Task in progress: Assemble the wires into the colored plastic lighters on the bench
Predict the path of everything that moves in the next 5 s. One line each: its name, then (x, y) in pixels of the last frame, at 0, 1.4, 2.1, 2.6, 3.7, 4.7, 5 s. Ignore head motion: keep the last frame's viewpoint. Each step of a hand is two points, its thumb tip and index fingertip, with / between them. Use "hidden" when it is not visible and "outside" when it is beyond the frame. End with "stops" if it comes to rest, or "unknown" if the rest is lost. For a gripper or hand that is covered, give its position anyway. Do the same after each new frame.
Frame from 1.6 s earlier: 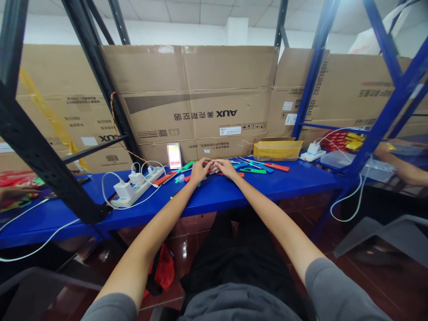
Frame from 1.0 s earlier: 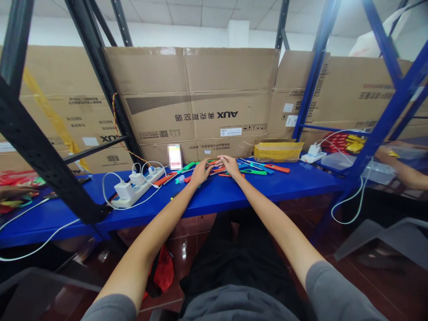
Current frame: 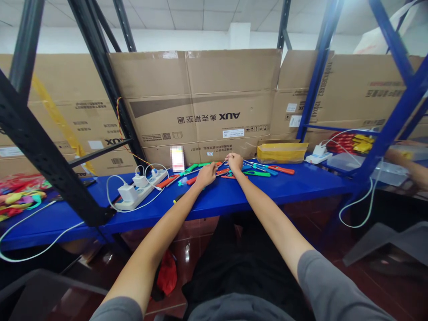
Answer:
thin wire with small black igniter: (221, 161) (214, 163) (211, 164) stops
left hand: (215, 169)/(218, 169) (204, 167)/(203, 168) (197, 167)/(196, 166) (202, 167)/(204, 168) (212, 169)/(214, 168) (211, 167)/(213, 165) (210, 167)/(211, 166)
right hand: (231, 156)/(226, 158) (222, 163)/(221, 167) (222, 163)/(221, 167) (217, 166)/(217, 168) (218, 168)/(214, 166) (215, 169)/(213, 168) (213, 170)/(211, 170)

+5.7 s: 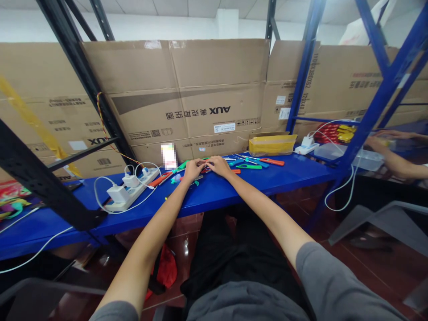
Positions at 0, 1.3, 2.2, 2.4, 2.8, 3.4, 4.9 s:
right hand: (207, 164)/(205, 165) (207, 164)/(205, 164) (214, 159)/(214, 163) (215, 158)/(215, 162) (211, 159)/(211, 164) (209, 161)/(208, 166) (209, 163)/(207, 163)

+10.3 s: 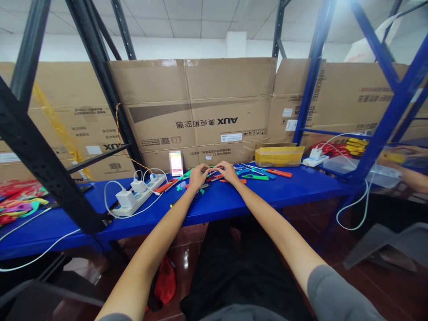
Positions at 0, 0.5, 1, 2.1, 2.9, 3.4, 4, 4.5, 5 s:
left hand: (209, 170)/(210, 170) (205, 168)/(206, 169) (199, 166)/(200, 166) (210, 167)/(211, 167) (209, 170)/(211, 170) (210, 171)/(211, 171) (210, 170)/(211, 171) (209, 172)/(211, 170) (207, 172)/(212, 169)
right hand: (215, 168)/(214, 169) (221, 164)/(219, 166) (230, 162)/(227, 163) (214, 171)/(213, 171) stops

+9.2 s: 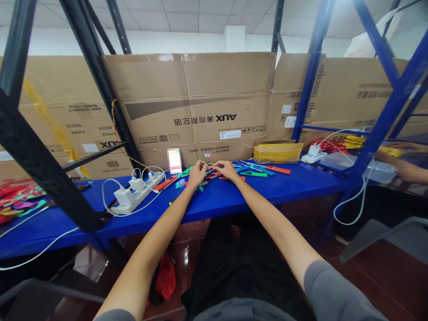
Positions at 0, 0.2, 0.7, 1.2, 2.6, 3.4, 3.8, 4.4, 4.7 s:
left hand: (205, 165)/(207, 166) (208, 167)/(209, 165) (209, 167)/(209, 169) (208, 167)/(206, 171) (206, 167)/(208, 169) (202, 165)/(205, 166) (197, 162)/(198, 165) (197, 166)/(197, 170) (195, 165)/(195, 170)
right hand: (212, 168)/(212, 168) (212, 168)/(212, 168) (213, 167)/(211, 167) (213, 168)/(211, 168) (216, 167)/(215, 168) (219, 165)/(217, 166) (217, 164)/(217, 167) (217, 163)/(217, 167) (205, 176)/(207, 180)

